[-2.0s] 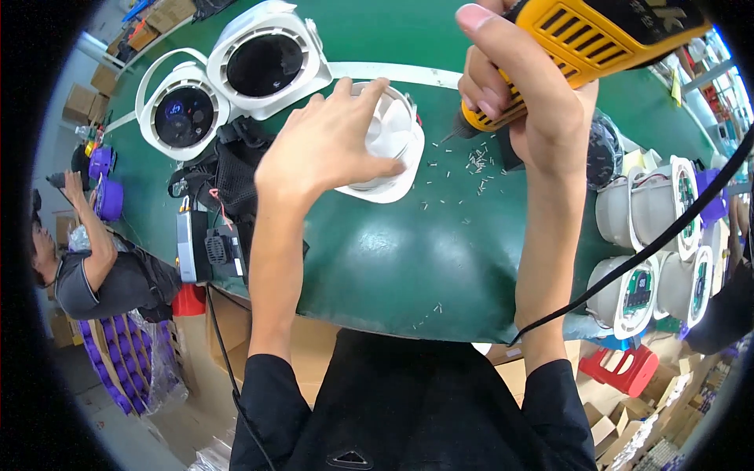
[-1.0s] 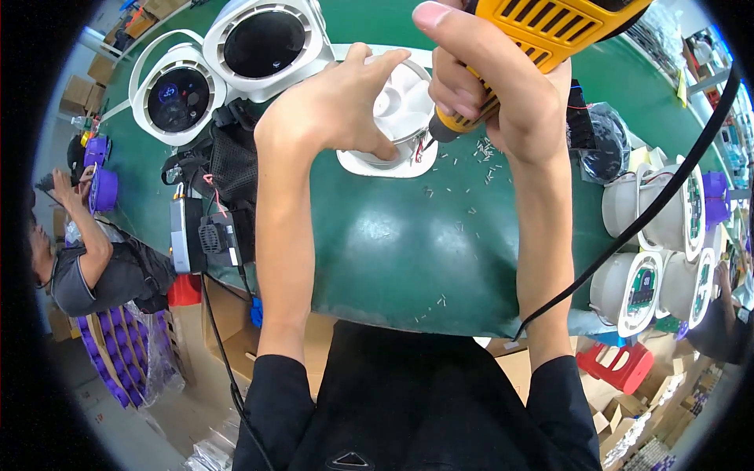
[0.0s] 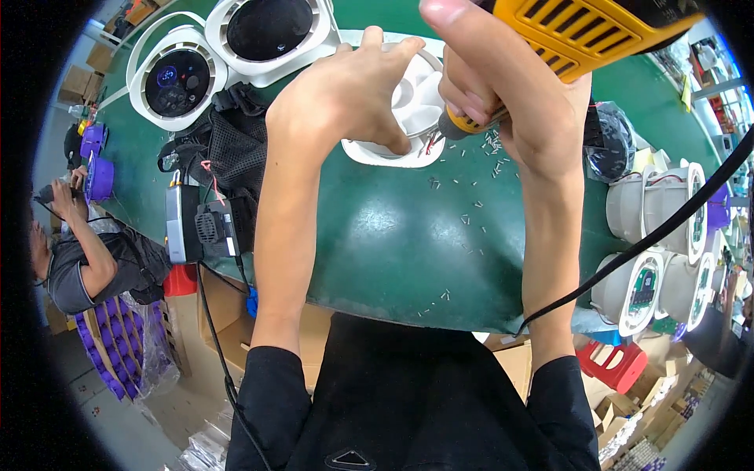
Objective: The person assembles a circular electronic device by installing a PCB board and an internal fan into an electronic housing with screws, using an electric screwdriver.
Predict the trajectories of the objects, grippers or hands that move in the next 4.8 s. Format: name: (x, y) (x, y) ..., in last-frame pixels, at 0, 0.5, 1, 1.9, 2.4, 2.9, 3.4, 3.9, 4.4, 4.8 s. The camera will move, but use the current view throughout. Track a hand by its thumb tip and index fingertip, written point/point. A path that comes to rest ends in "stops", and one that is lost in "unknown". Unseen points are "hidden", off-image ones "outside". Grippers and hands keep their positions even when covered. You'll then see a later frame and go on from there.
yellow electric screwdriver: (565, 35) (638, 48) (617, 38) (586, 43) (569, 42) (600, 40) (605, 46) (567, 49) (566, 47) (513, 38)
white housing with fan: (398, 113) (404, 109) (415, 115) (414, 117) stops
left hand: (391, 140)/(394, 86) (387, 134)/(418, 30) (407, 131)/(423, 36) (412, 130)/(410, 41) (412, 131)/(413, 44) (411, 132)/(416, 45) (409, 128)/(439, 27) (418, 127)/(414, 43) (416, 124)/(413, 45) (416, 125)/(422, 46)
right hand: (410, 5)/(437, 13) outside outside outside outside outside outside outside outside outside

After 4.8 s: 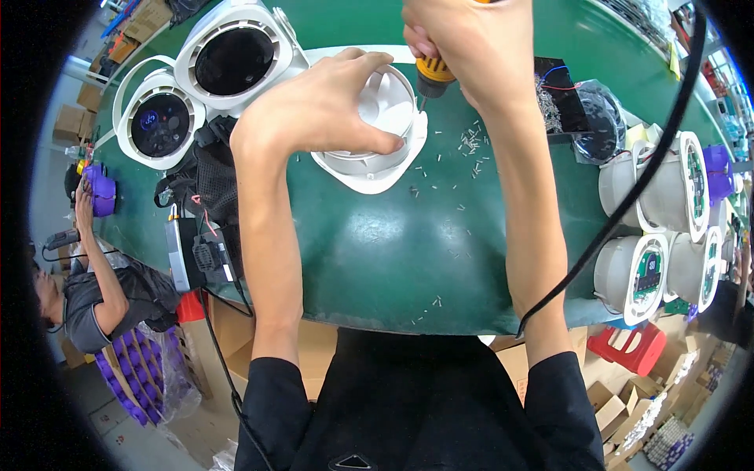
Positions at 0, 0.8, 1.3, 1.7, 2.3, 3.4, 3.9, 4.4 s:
yellow electric screwdriver: (454, 35) (480, 7) (625, 5) outside (634, 1) outside (642, 1) outside
white housing with fan: (375, 133) (377, 133) (394, 123) stops
white plastic ring shroud: (372, 112) (373, 110) (361, 69) (363, 64) (399, 100) (280, 111) (277, 135) (272, 157)
left hand: (385, 138)/(385, 57) (385, 144)/(387, 58) (375, 115)/(372, 32) (378, 111)/(380, 21) (417, 132)/(410, 44) (226, 137)/(277, 84) (207, 156)/(255, 108) (211, 189)/(248, 123)

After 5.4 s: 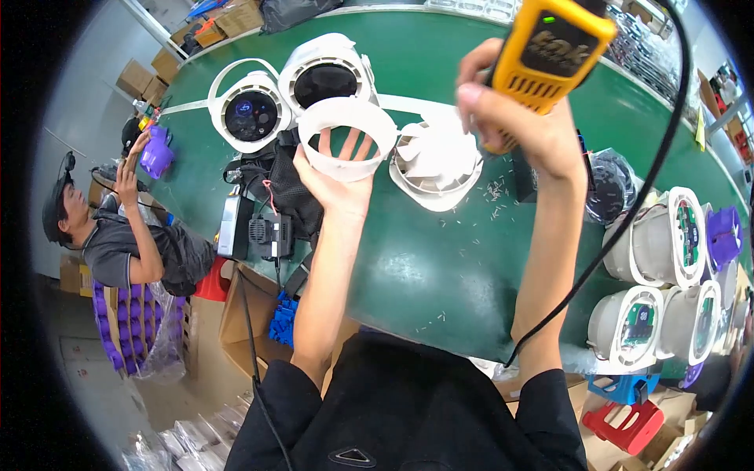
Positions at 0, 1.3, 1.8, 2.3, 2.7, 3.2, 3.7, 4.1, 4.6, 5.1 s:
yellow electric screwdriver: (542, 65) (421, 99) (528, 72) (583, 81) (578, 83) (573, 85) (573, 85) (577, 83) (585, 86) (592, 87)
white plastic ring shroud: (346, 138) (343, 144) (372, 123) (395, 114) (378, 130) (420, 133) (432, 136) (448, 148) (442, 148) (442, 148)
left hand: (297, 140)/(329, 116) (298, 147)/(331, 118) (336, 99)/(367, 84) (366, 66)/(393, 74) (334, 85)/(373, 82) (424, 119)/(410, 87) (448, 154)/(433, 99) (465, 164)/(448, 110) (394, 169)/(388, 159) (403, 194)/(394, 134)
right hand: (456, 94)/(457, 79) (369, 158)/(359, 131) (448, 108)/(429, 86) (510, 95)/(487, 69) (497, 101)/(478, 76) (493, 106)/(472, 79) (496, 104)/(474, 78) (499, 104)/(478, 78) (507, 107)/(484, 77) (515, 102)/(491, 73)

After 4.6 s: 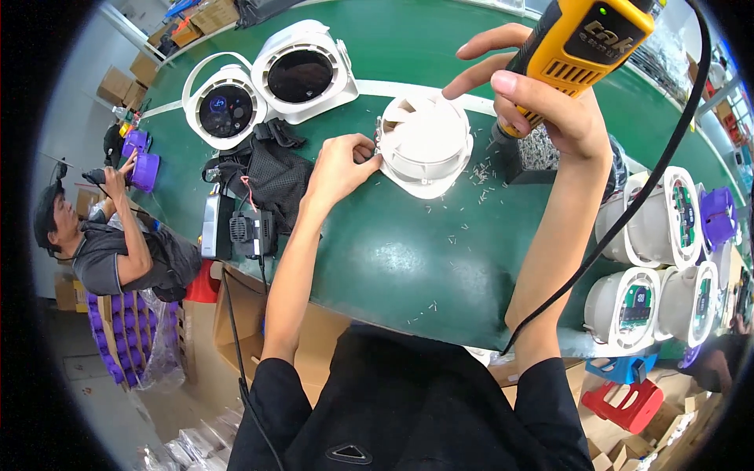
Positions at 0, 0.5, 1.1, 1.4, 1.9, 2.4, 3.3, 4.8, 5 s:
yellow electric screwdriver: (577, 61) (587, 62) (602, 70) (601, 71) (634, 72) (675, 106) (610, 216) (513, 314) (513, 314)
white housing with fan: (424, 147) (423, 145) (410, 112) (437, 55) (525, 56) stops
white plastic ring shroud: (424, 132) (424, 132) (403, 101) (436, 45) (528, 45) stops
black box of screws: (530, 152) (530, 152) (530, 152) (530, 152) (530, 152) (530, 152) (530, 152) (538, 144) (545, 143)
left hand: (377, 156)/(370, 146) (387, 181)/(375, 119) (403, 149)/(400, 107) (420, 77)/(402, 39) (441, 118)/(443, 105) (348, 140)/(327, 119) (345, 215)/(311, 183) (477, 127)/(484, 112) (483, 137)/(492, 128)
right hand: (493, 83)/(466, 54) (501, 79)/(474, 50) (513, 73)/(488, 46) (515, 80)/(493, 50) (557, 41)/(546, 25) (633, 90)/(581, 30) (582, 217)/(573, 94) (566, 154)/(584, 151) (564, 151)/(588, 149)

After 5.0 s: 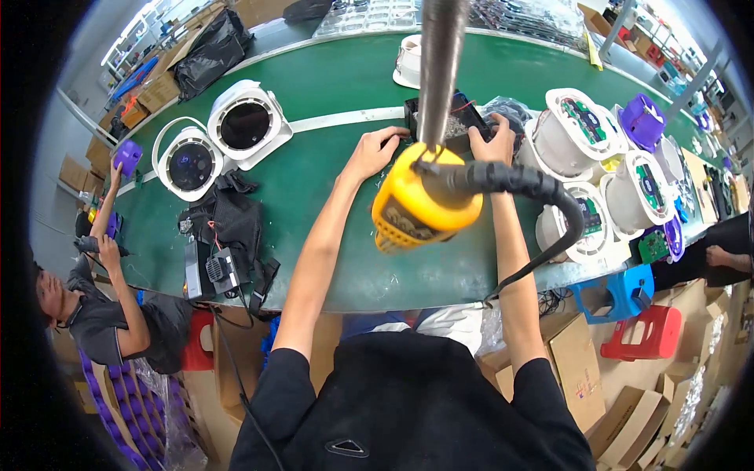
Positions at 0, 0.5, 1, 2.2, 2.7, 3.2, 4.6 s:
black box of screws: (445, 122) (437, 122) (445, 122) (335, 349) (414, 362) (412, 347) (408, 333)
left hand: (399, 139)/(404, 130) (374, 120)/(381, 118) (414, 115)/(404, 96) (282, 343)/(283, 313) (382, 351)/(380, 330) (400, 273)/(395, 229) (416, 195)/(432, 214)
right hand: (470, 126)/(493, 117) (465, 128)/(473, 128) (458, 133)/(480, 123) (428, 328)/(377, 320) (441, 333)/(411, 321) (444, 318)/(412, 313) (446, 307)/(423, 303)

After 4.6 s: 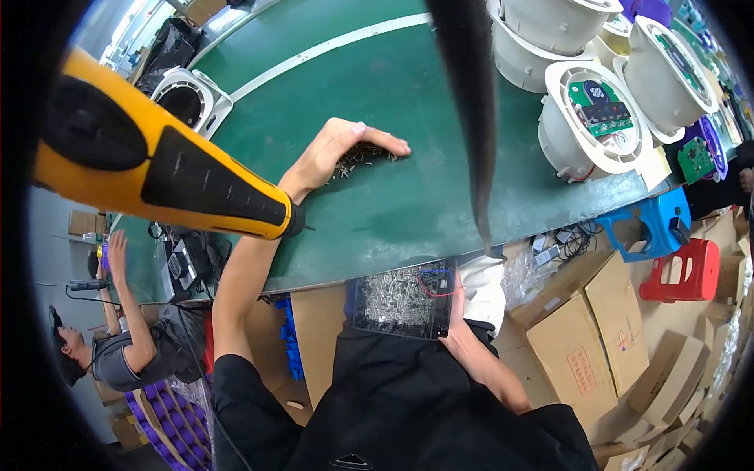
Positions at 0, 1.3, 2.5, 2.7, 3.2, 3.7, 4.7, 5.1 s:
yellow electric screwdriver: (153, 171) (153, 171) (153, 171) (153, 171) (153, 171) (153, 171) (215, 81) hidden
black box of screws: (404, 300) (411, 298) (415, 345) (388, 350) (271, 293) (273, 167) (381, 26) (381, 26)
white housing with green PCB: (560, 18) (560, 18) (560, 18) (560, 18) (560, 18) (560, 18) (551, 2) outside
left hand: (362, 121)/(398, 144) (425, 169)/(419, 225) (345, 313)/(356, 317) (331, 386)/(318, 336) (259, 327)/(238, 323) (261, 195)/(229, 169) outside outside
right hand: (452, 261)/(421, 260) (454, 249)/(425, 244) (466, 290)/(417, 289) (448, 290)/(392, 291) (311, 239)/(287, 251) (331, 307)/(304, 272) (182, 206)/(189, 82) unknown

